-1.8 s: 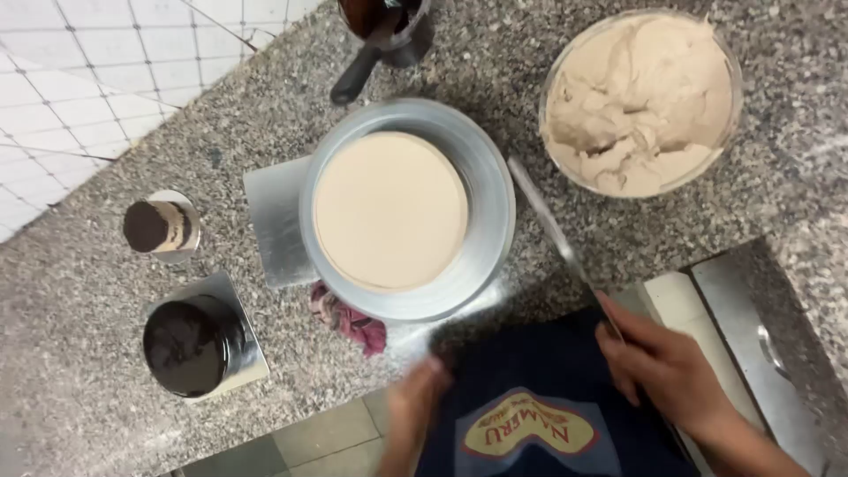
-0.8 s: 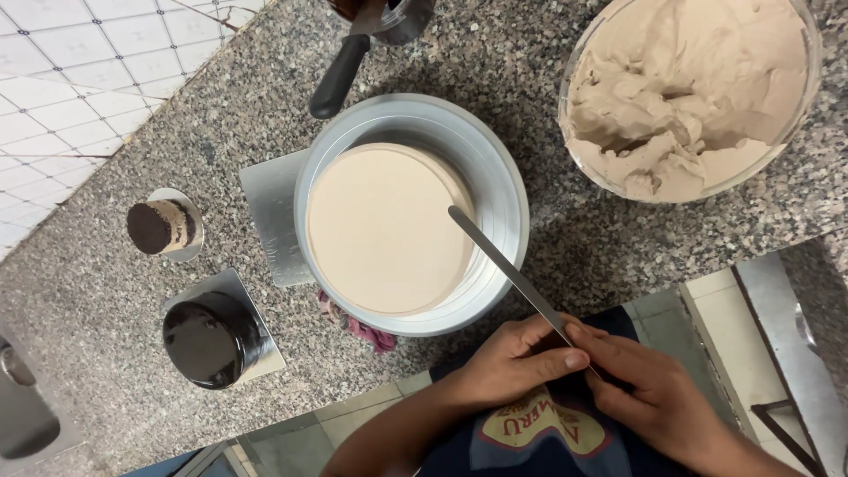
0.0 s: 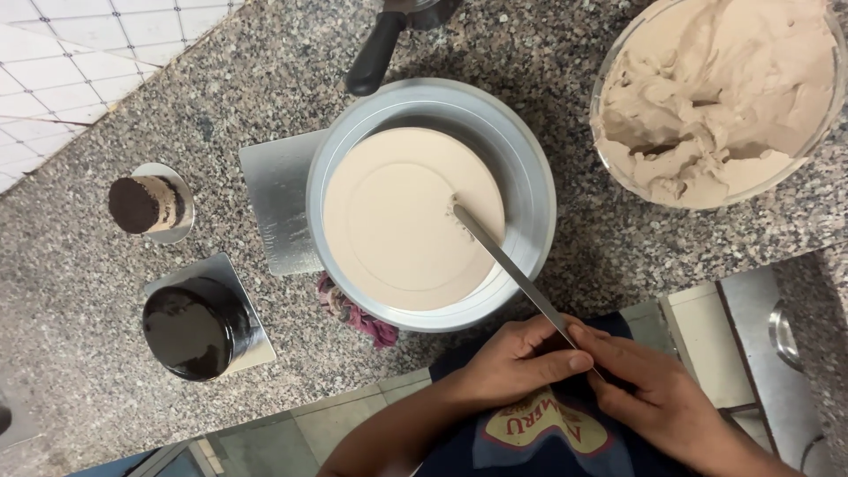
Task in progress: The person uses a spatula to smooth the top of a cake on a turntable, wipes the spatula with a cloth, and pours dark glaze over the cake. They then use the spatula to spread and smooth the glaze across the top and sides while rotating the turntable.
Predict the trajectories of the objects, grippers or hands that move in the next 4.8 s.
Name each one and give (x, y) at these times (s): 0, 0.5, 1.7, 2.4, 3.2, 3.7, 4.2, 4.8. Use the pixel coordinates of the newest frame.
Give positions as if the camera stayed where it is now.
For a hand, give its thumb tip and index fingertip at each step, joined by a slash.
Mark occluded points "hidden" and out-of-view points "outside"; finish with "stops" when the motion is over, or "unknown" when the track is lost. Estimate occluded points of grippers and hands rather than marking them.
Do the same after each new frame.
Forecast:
long metal spatula with black handle: (538, 299) (532, 301) (602, 326) (658, 319) (581, 298) (563, 302) (558, 302) (552, 304)
metal turntable with cream-frosted cake: (431, 205) (431, 205) (431, 205) (401, 223) (449, 216) stops
left hand: (580, 359)/(596, 342) (573, 362)/(591, 342) (540, 401)/(560, 360) (319, 288)/(335, 265) (459, 371)/(461, 354) (599, 368)/(614, 347) (593, 366)/(609, 346) (590, 371)/(606, 347)
right hand: (605, 390)/(576, 324) (601, 390)/(577, 328) (613, 376)/(602, 322) (646, 361)/(667, 328) (615, 377)/(606, 318) (607, 386)/(592, 322) (603, 386)/(586, 318) (605, 391)/(585, 319)

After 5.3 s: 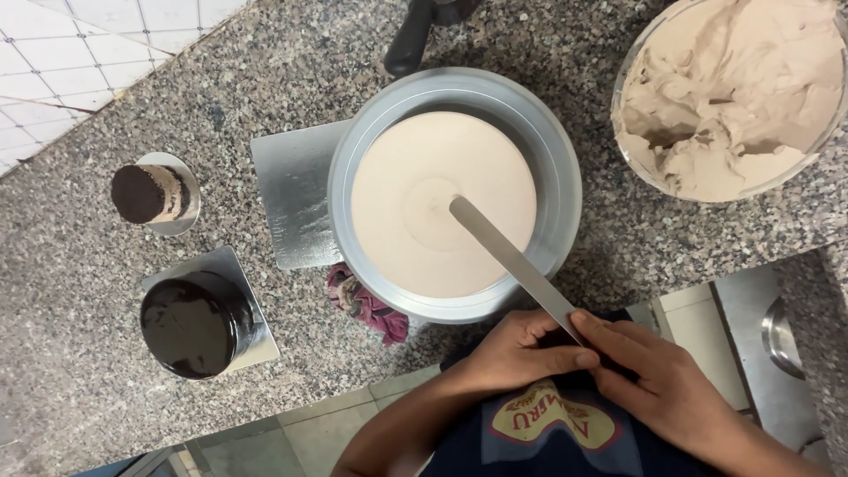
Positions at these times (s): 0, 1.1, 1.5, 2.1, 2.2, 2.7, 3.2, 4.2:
long metal spatula with black handle: (546, 294) (536, 298) (641, 278) (667, 239) (694, 216) (673, 252) (683, 267) (570, 288)
metal turntable with cream-frosted cake: (453, 196) (453, 196) (453, 196) (442, 176) (442, 172) (415, 176) (444, 170) (477, 184)
left hand: (586, 360)/(601, 339) (576, 361)/(592, 337) (526, 349)/(536, 321) (407, 289)/(419, 288) (400, 285)/(413, 283) (333, 253)/(350, 244) (344, 93)/(367, 102) (610, 342)/(624, 318)
right hand: (599, 378)/(577, 308) (591, 378)/(571, 315) (642, 330)/(633, 284) (672, 264)/(664, 222) (683, 250)/(705, 207) (660, 301)/(676, 276) (673, 327)/(692, 280) (603, 358)/(594, 309)

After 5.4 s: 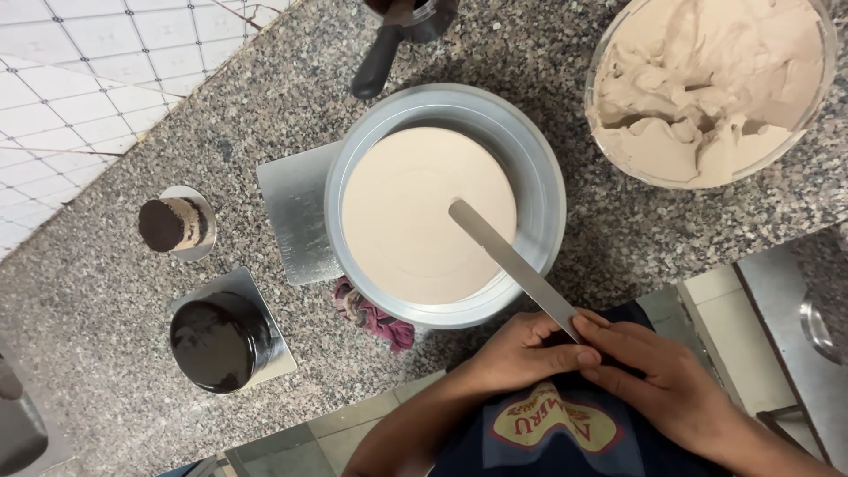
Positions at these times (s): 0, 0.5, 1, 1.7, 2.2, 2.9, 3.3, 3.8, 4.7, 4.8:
long metal spatula with black handle: (547, 299) (542, 300) (536, 301) (530, 304) (708, 280) (720, 175) (714, 228) (709, 290) (420, 380) (440, 378)
crumpled magenta cloth: (374, 318) (374, 318) (374, 318) (374, 318) (374, 318) (374, 318) (376, 281) (365, 270) (325, 406) (322, 399)
left hand: (589, 355)/(605, 328) (584, 357)/(604, 332) (579, 360)/(600, 335) (576, 361)/(594, 337) (484, 323)/(489, 302) (411, 295)/(382, 272) (407, 276)/(372, 259) (411, 261)/(379, 258) (310, 370)/(287, 344) (305, 362)/(287, 341)
right hand: (593, 371)/(578, 313) (590, 374)/(576, 317) (580, 372)/(569, 319) (578, 378)/(562, 322) (692, 294)/(697, 252) (693, 228)/(727, 193) (691, 267)/(714, 238) (693, 342)/(714, 314) (453, 408)/(416, 381) (484, 404)/(445, 377)

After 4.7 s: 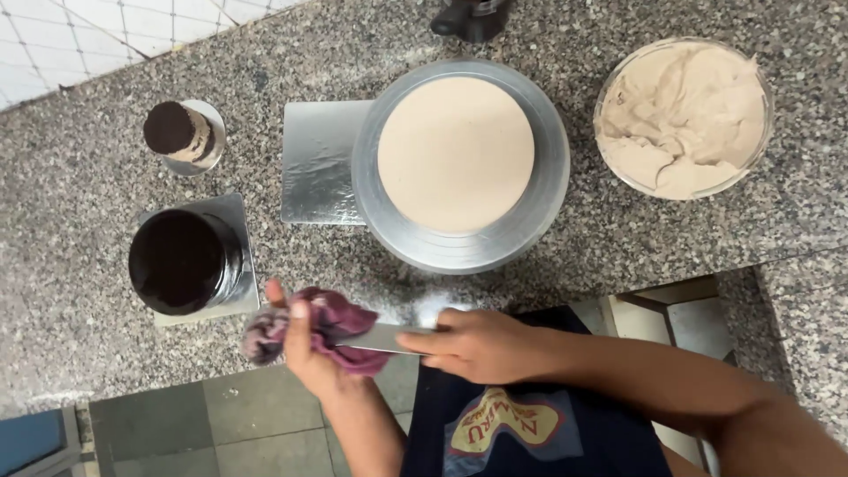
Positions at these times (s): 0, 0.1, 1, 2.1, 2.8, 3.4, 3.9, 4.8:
long metal spatula with black handle: (404, 341) (422, 344) (594, 272) (555, 281) (546, 281) (541, 279) (537, 280) (624, 304)
metal turntable with cream-frosted cake: (460, 167) (460, 167) (466, 176) (480, 163) stops
crumpled magenta cloth: (319, 331) (313, 329) (380, 282) stops
left hand: (299, 311)/(277, 286) (292, 305)/(275, 286) (411, 284)/(424, 272) (580, 321)/(596, 313) (574, 321)/(591, 310) (569, 321)/(589, 308) (568, 324)/(587, 311) (459, 321)/(466, 304)
right hand: (430, 372)/(400, 340) (459, 375)/(428, 343) (606, 340)/(608, 293) (576, 347)/(575, 302) (570, 345)/(567, 302) (568, 344)/(565, 300) (567, 346)/(562, 302) (621, 321)/(615, 286)

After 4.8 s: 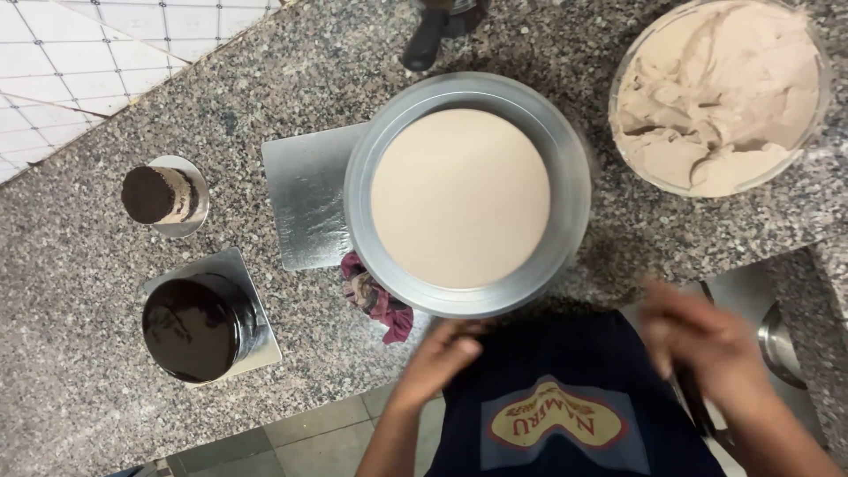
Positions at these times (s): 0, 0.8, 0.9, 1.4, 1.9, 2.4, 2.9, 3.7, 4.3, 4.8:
long metal spatula with black handle: (656, 305) (710, 195) (703, 207) (659, 288) (675, 233) (710, 312) (685, 335) (613, 316) (606, 316) (598, 315)
metal turntable with cream-frosted cake: (466, 195) (477, 192) (475, 193) (471, 195) (480, 178) (527, 126) (565, 125) (632, 154) stops
left hand: (476, 340)/(482, 314) (353, 234)/(363, 214) (352, 235)/(361, 214) (352, 236)/(361, 218) (365, 205)/(381, 194) (435, 37)/(446, 50) (465, 207)/(461, 193) (658, 368)/(668, 356) (650, 363)/(663, 351) (644, 363)/(658, 352)
right hand: (654, 326)/(644, 284) (685, 237)/(715, 209) (679, 245)/(707, 218) (653, 316)/(665, 293) (662, 271)/(684, 243) (678, 352)/(707, 320) (683, 363)/(684, 317) (621, 403)/(624, 355) (611, 399)/(613, 352) (612, 404)/(610, 351)

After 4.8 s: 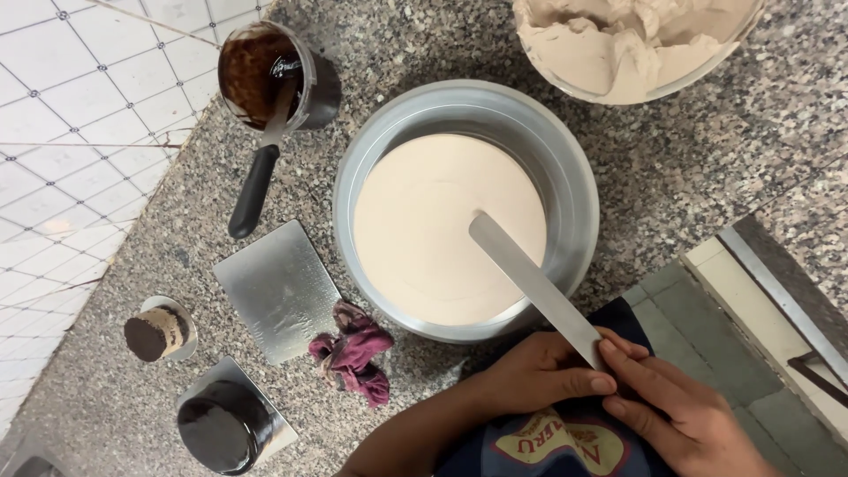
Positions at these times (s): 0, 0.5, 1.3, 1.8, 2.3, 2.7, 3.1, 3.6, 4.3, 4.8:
long metal spatula with black handle: (570, 322) (566, 322) (558, 325) (700, 166) (695, 169) (676, 313) (676, 337) (597, 348) (600, 336) (590, 336)
metal turntable with cream-frosted cake: (465, 211) (465, 211) (465, 211) (468, 179) (446, 168) (439, 156) (468, 166) (498, 220) stops
left hand: (605, 383)/(631, 357) (602, 384)/(625, 357) (593, 382)/(616, 350) (425, 291)/(436, 281) (322, 215)/(342, 201) (317, 105)/(341, 108) (359, 180)/(379, 176) (635, 423)/(661, 375) (647, 399)/(665, 379) (637, 399)/(657, 376)
right hand: (615, 409)/(604, 348) (615, 408)/(601, 349) (616, 406)/(593, 346) (692, 230)/(705, 166) (686, 207)/(704, 171) (662, 333)/(681, 285) (681, 376)/(673, 323) (627, 416)/(624, 356) (634, 420)/(632, 359) (628, 412)/(619, 348)

